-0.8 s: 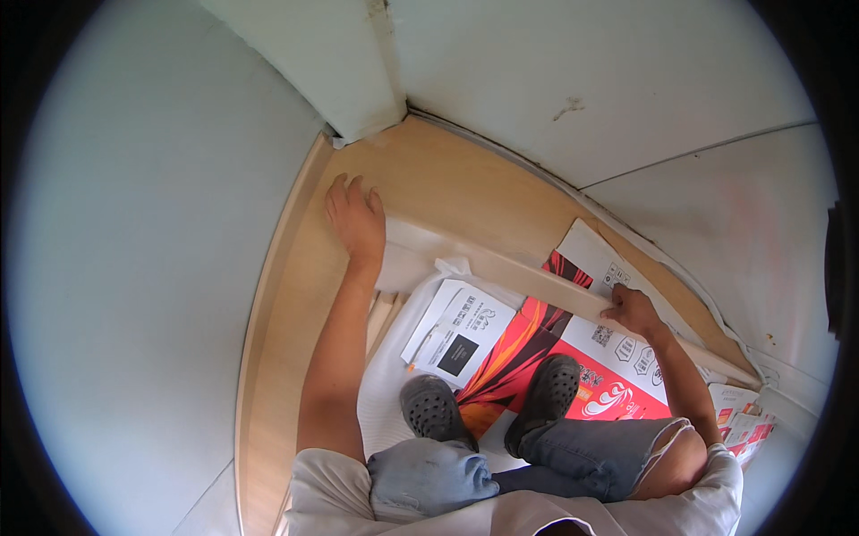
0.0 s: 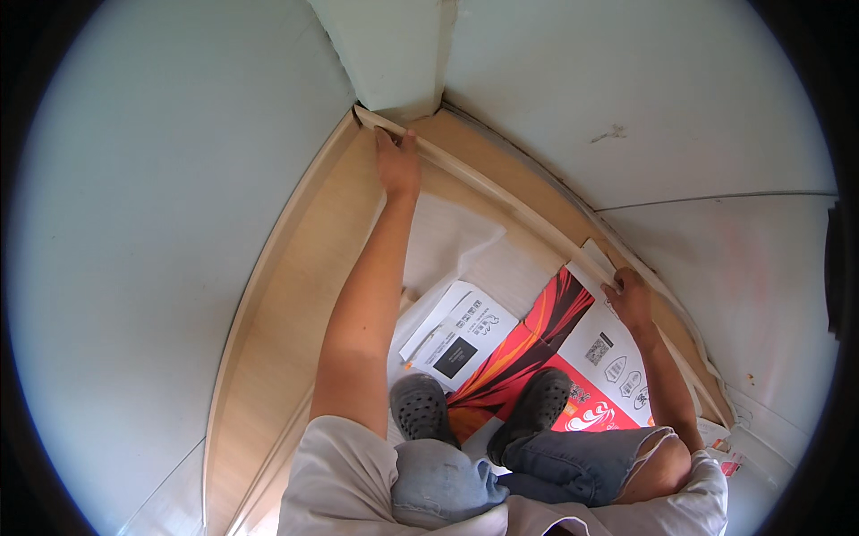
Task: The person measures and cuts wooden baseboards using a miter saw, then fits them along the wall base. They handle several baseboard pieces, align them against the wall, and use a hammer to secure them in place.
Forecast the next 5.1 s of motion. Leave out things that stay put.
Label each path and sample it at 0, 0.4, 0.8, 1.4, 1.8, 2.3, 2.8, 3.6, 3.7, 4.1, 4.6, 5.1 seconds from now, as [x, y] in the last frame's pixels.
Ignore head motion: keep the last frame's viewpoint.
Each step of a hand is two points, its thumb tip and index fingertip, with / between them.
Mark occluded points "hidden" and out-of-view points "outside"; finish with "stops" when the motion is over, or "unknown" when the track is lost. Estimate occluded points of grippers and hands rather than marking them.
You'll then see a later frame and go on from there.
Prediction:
long light wooden baseboard: [235, 335] [235, 335] [235, 335] [242, 318] [245, 309] [245, 307] [246, 304] [238, 315] [241, 309] [247, 297] [242, 314] [244, 309]
left hand: [412, 133]/[379, 128] [410, 132]/[379, 128] [387, 158]/[363, 146] [240, 342]/[230, 341] [237, 333]/[235, 337] [239, 336]/[234, 339] [238, 335]/[233, 339] [298, 210]/[307, 183] [299, 207]/[307, 184] [324, 174]/[332, 149] [298, 224]/[302, 198] [236, 341]/[228, 342]
right hand: [606, 288]/[618, 281] [602, 294]/[610, 285] [556, 250]/[571, 244] [549, 247]/[566, 243] [549, 248]/[567, 244] [551, 247]/[567, 242] [552, 246]/[569, 244] [547, 249]/[565, 248] stops

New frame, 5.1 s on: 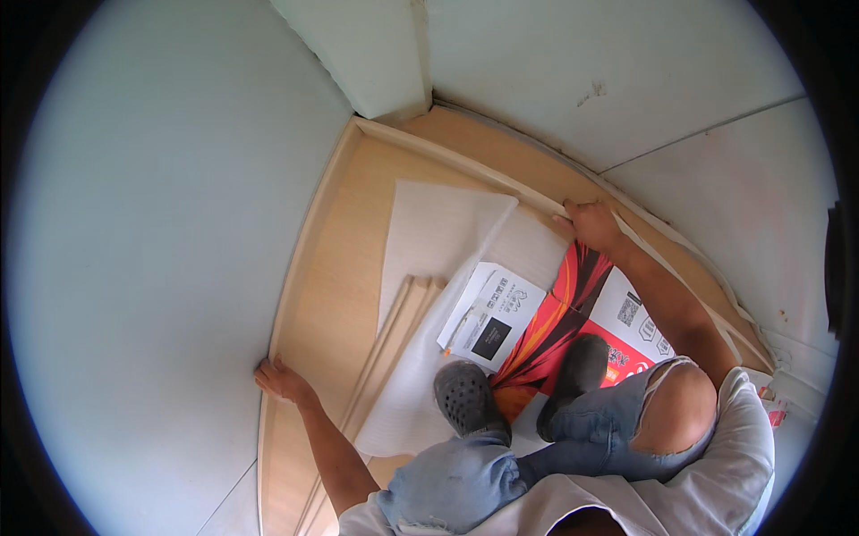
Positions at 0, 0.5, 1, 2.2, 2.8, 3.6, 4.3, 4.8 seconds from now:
long light wooden baseboard: [279, 326] [276, 327] [273, 343] [276, 329] [278, 309] stops
left hand: [276, 359]/[268, 361] [275, 358]/[273, 362] [302, 268]/[298, 252] [334, 192]/[333, 163] [356, 157]/[358, 129] [362, 161]/[359, 133] [371, 163]/[364, 150] [375, 165]/[367, 156]
right hand: [557, 219]/[574, 213] [557, 215]/[573, 211] [557, 212]/[574, 207] [557, 216]/[576, 210] [559, 217]/[578, 211] [615, 335]/[606, 352] [447, 167]/[441, 168] [383, 129]/[384, 124]

